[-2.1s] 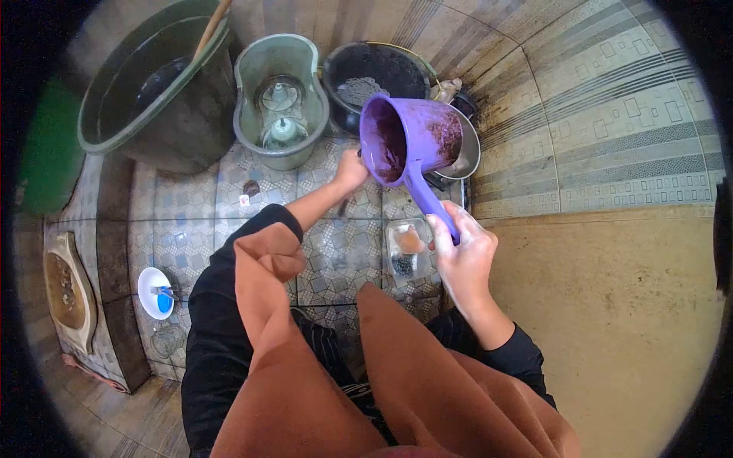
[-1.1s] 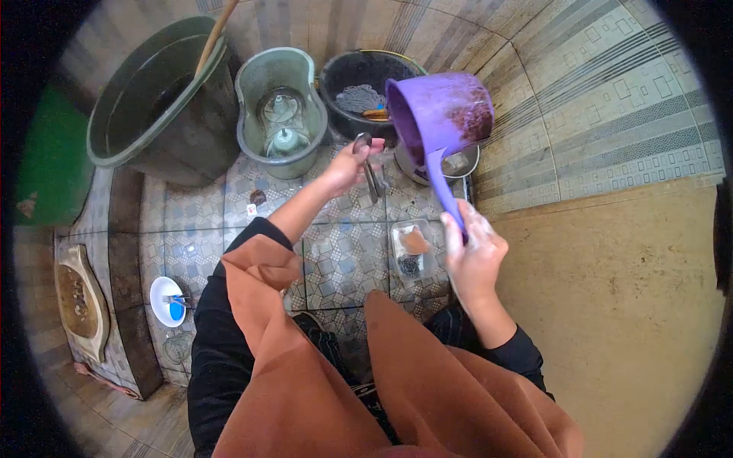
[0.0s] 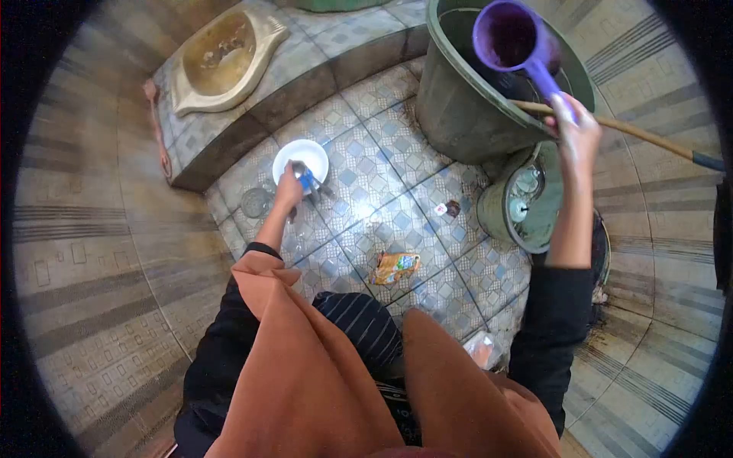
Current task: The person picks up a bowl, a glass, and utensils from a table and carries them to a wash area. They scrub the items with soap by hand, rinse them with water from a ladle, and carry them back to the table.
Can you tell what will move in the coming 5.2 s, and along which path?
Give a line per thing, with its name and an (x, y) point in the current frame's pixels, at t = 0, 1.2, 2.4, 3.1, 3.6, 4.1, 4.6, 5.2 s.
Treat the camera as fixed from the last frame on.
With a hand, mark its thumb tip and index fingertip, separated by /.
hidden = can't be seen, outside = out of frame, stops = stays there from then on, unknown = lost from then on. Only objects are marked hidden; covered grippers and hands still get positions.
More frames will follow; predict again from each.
purple plastic water ladle: (515, 40) hidden (603, 379) (588, 357) (617, 332) (545, 56) (518, 59) (604, 228)
colorful orange soap packet: (395, 267) hidden (487, 363) stops

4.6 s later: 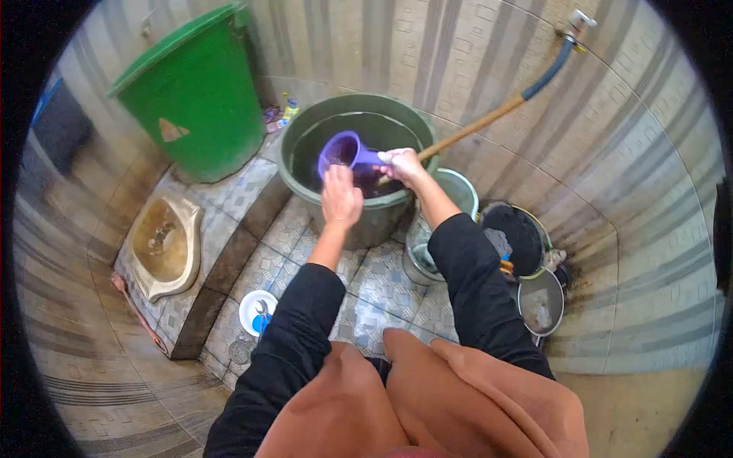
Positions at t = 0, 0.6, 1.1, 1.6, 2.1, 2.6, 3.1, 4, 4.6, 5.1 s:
purple plastic water ladle: (346, 158) (475, 218) (471, 252) (484, 261) (508, 233) (328, 160) (364, 131) (489, 279) (504, 283) (508, 271)
left hand: (352, 184)/(347, 175) (512, 267)/(507, 251) (484, 298)/(479, 283) (488, 306)/(484, 288) (478, 280)/(478, 266) (347, 171)/(343, 162) (368, 151)/(365, 158) (481, 327)/(476, 311) (490, 334)/(490, 321) (489, 328)/(489, 313)
right hand: (377, 155)/(375, 161) (515, 271)/(503, 265) (491, 280)/(486, 275) (500, 284)/(494, 279) (488, 277)/(482, 275) (453, 293)/(456, 289) (479, 280)/(485, 287) (482, 275)/(479, 267) (478, 292)/(474, 287) (480, 304)/(476, 301)

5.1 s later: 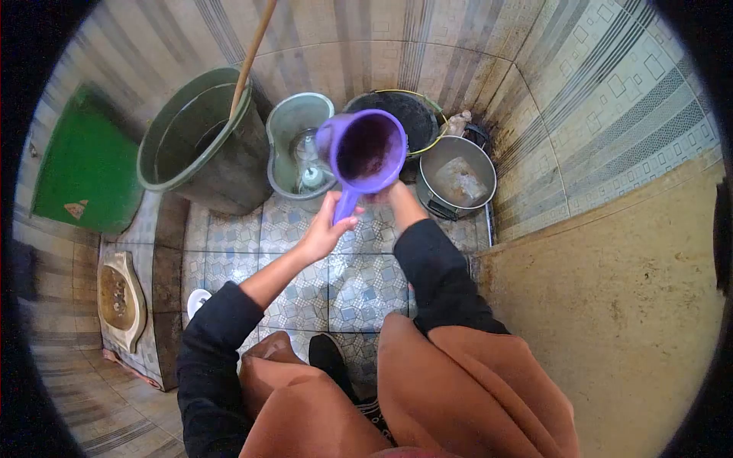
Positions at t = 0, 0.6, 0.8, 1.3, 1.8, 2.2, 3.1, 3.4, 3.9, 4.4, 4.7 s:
purple plastic water ladle: (363, 150) (378, 136) (388, 148) (179, 131) (179, 172) stops
white bowl: (199, 305) (199, 305) (199, 305) (199, 305) (199, 305) (199, 305) (206, 309) (176, 279) hidden hidden hidden
clear glass mug: (208, 350) (208, 350) (208, 350) (208, 350) (208, 350) (208, 350) (219, 362) (197, 355) hidden hidden hidden
round blue lid: (210, 320) (210, 320) (210, 320) (210, 320) (210, 320) (210, 320) (217, 317) (193, 295) hidden hidden hidden
bunch of metal spoons and forks: (211, 312) (211, 312) (211, 312) (211, 312) (211, 312) (211, 312) (215, 313) (190, 287) hidden hidden hidden
left hand: (355, 219)/(347, 202) (375, 188)/(370, 177) (341, 182)/(341, 170) (184, 154)/(171, 154) (145, 238)/(132, 231) (202, 349)/(197, 340) (223, 364)/(227, 362) (196, 363)/(201, 365) unknown
right hand: (362, 201)/(355, 199) (375, 166)/(371, 163) (374, 154)/(365, 156) (272, 203)/(280, 206) (245, 273)/(248, 274) (215, 304)/(222, 306) (226, 305)/(224, 299) (211, 280)/(208, 264) unknown

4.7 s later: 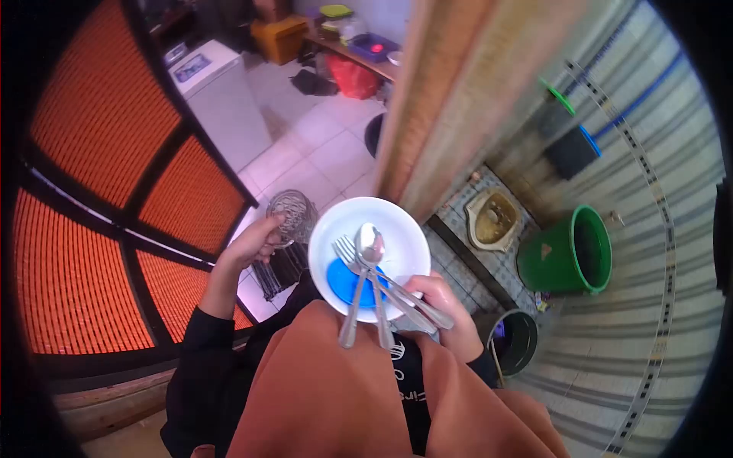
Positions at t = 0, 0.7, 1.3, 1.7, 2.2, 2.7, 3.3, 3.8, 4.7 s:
white bowl: (369, 258) (378, 264) (348, 227) (353, 216) (389, 223) (406, 213) (431, 198) (407, 227) (221, 75)
clear glass mug: (291, 215) (302, 225) (310, 193) (329, 174) (399, 172) (450, 192) (477, 212) (432, 181) (216, 66)
round blue lid: (356, 282) (360, 281) (336, 239) (344, 218) (414, 230) (445, 236) (463, 248) (437, 244) (247, 63)
bunch of metal spoons and forks: (376, 281) (384, 283) (349, 239) (360, 214) (415, 246) (440, 252) (450, 261) (442, 261) (252, 42)
left hand: (290, 222)/(290, 231) (332, 265)/(308, 244) (325, 235)/(306, 205) (333, 217)/(320, 185) (382, 203)/(390, 175) (423, 202)/(451, 212) (448, 216)/(467, 245) (406, 201)/(423, 179) (209, 80)/(203, 67)
right hand: (417, 289)/(400, 279) (412, 288)/(398, 264) (355, 242)/(378, 231) (349, 222)/(365, 222) (418, 232)/(414, 230) (448, 239)/(444, 239) (467, 252)/(459, 242) (442, 246)/(440, 244) (254, 53)/(258, 60)

